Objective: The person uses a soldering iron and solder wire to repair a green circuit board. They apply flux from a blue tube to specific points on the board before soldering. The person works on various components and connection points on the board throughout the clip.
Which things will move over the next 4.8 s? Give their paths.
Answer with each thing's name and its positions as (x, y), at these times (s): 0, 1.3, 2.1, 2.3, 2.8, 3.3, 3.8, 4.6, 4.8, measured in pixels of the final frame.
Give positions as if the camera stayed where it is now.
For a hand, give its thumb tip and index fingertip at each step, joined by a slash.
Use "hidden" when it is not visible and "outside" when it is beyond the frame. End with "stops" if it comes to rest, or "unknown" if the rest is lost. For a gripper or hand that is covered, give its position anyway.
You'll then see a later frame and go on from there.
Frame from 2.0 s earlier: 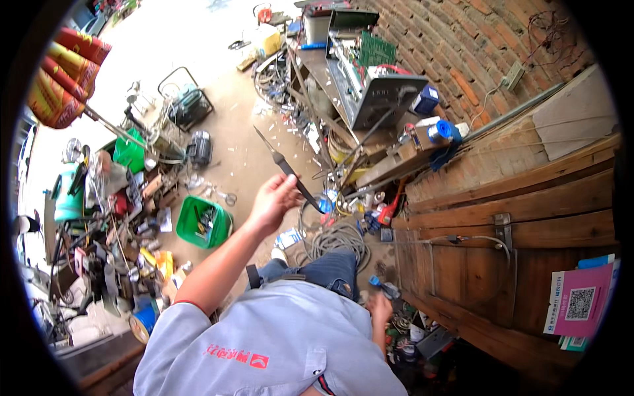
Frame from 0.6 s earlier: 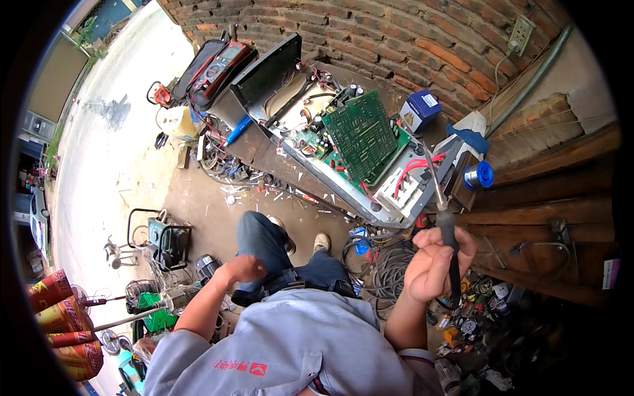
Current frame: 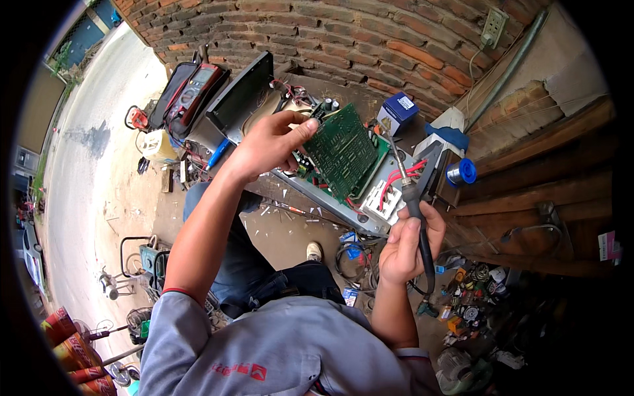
black-handled soldering iron: (413, 201) (433, 223) (415, 218) (416, 220) (424, 223) (385, 192) (378, 177) stops
green circuit board: (340, 151) (316, 102) (335, 171) (337, 171) (341, 169) (335, 169) (334, 174) stops
left hand: (315, 122)/(309, 125) (255, 114)/(272, 98) (293, 166)/(302, 150) (297, 175)/(297, 147) (303, 175)/(301, 150) (296, 160)/(299, 146) (300, 177)/(297, 158) (299, 183)/(295, 161) (299, 183)/(295, 160)
right hand: (417, 220)/(425, 200) (429, 250)/(437, 230) (409, 246)/(429, 225) (412, 246)/(431, 225) (421, 246)/(436, 223) (387, 207)/(405, 191) (382, 185)/(396, 171) stops

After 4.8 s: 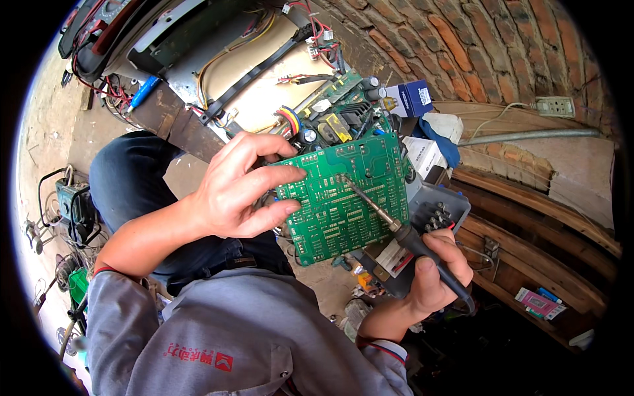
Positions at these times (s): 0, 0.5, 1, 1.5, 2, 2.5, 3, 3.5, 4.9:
black-handled soldering iron: (409, 239) (409, 237) (407, 239) (459, 299) (429, 288) (401, 305) (391, 302) (402, 300) (415, 305)
green circuit board: (342, 198) (341, 197) (340, 198) (363, 200) (356, 201) stops
solder wire spool with red label: hidden hidden hidden hidden (412, 197) (412, 197) (402, 179) hidden (360, 323)
left hand: (294, 204)/(296, 170) (294, 205)/(297, 171) (289, 205)/(292, 172) (286, 194)/(284, 156) (345, 327)/(363, 308) (367, 189)/(379, 167) (371, 164)/(380, 152) (358, 191)/(357, 176) (332, 305)/(332, 294)
right hand: (417, 263)/(431, 236) (416, 263)/(431, 235) (416, 263)/(429, 237) (456, 319)/(465, 298) (416, 305)/(426, 291) (391, 321)/(397, 309) (383, 319)/(387, 306) (394, 316)/(398, 303) (384, 302)/(397, 307)

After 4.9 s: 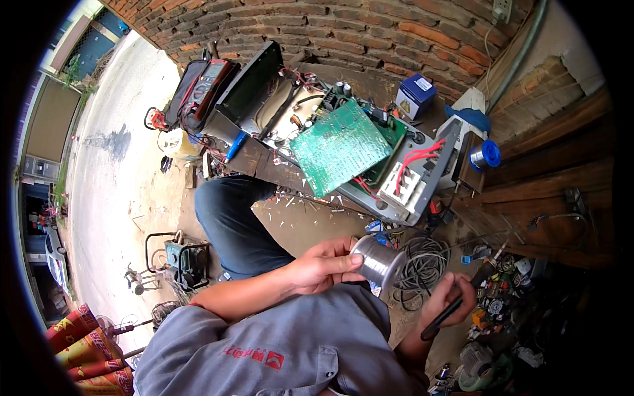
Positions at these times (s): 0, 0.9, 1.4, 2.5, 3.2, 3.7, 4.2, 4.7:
black-handled soldering iron: (481, 275) (526, 303) (487, 238) (405, 140) (384, 145) stops
solder wire spool with red label: (377, 261) (257, 102) (264, 97) (259, 100) stops
left hand: (360, 256)/(367, 253) (263, 111)/(252, 101) (265, 105)/(256, 97) (306, 151)/(299, 144) (310, 151)/(303, 145) stops
right hand: (445, 279)/(459, 280) (477, 287)/(494, 304) (421, 255)/(437, 259) (413, 138)/(420, 128) (391, 145)/(397, 135) (389, 145)/(396, 134) stops

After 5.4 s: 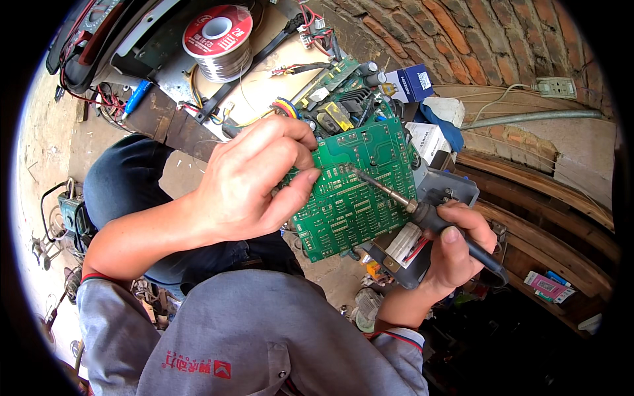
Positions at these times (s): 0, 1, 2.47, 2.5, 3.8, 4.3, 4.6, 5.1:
right hand: (450, 233)/(445, 206) (446, 236)/(441, 208) (446, 237)/(442, 208) (446, 237)/(442, 208) (431, 246)/(439, 218) (433, 246)/(442, 218) (432, 247)/(440, 217) (455, 244)/(461, 208)

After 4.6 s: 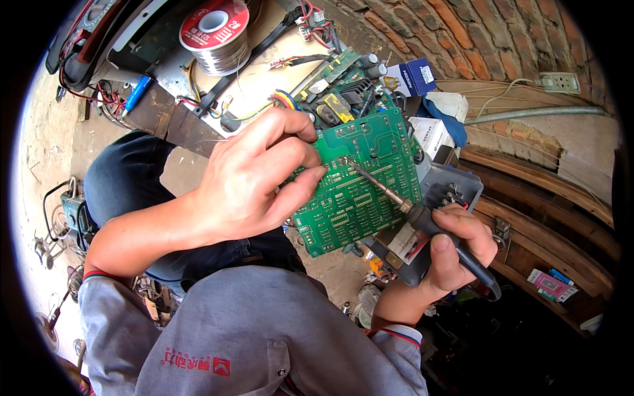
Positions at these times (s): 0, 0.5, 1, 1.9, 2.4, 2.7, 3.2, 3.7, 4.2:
black-handled soldering iron: (421, 218) (444, 210) (424, 200) (457, 180) (442, 172) (481, 208) (439, 215) stops
green circuit board: (355, 181) (349, 180) (355, 179) (398, 170) (399, 168) (389, 183) (364, 177) (357, 176) (356, 175)
left hand: (306, 174)/(304, 165) (238, 282)/(235, 263) (300, 203)/(283, 154) (373, 181)/(381, 166) (372, 168)/(380, 153) (363, 169)/(375, 156) (336, 176)/(351, 167) (335, 170)/(348, 161) (335, 171)/(348, 159)
right hand: (435, 242)/(444, 212) (459, 239)/(464, 202) (353, 245)/(401, 218) (395, 223)/(446, 196) (388, 223)/(430, 192) (497, 246)/(487, 204) (451, 227)/(453, 219) (444, 225)/(447, 219) (446, 225)/(447, 219)

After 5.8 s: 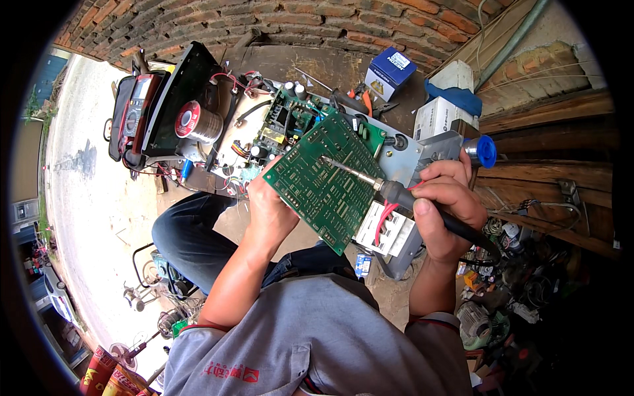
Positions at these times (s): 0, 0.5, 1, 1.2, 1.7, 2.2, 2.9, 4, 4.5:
left hand: (307, 184)/(309, 171) (306, 184)/(307, 171) (307, 183)/(309, 170) (306, 183)/(306, 169) (308, 185)/(305, 170) (311, 173)/(304, 148) (307, 177)/(307, 149) (307, 176)/(307, 148) (301, 186)/(302, 156)

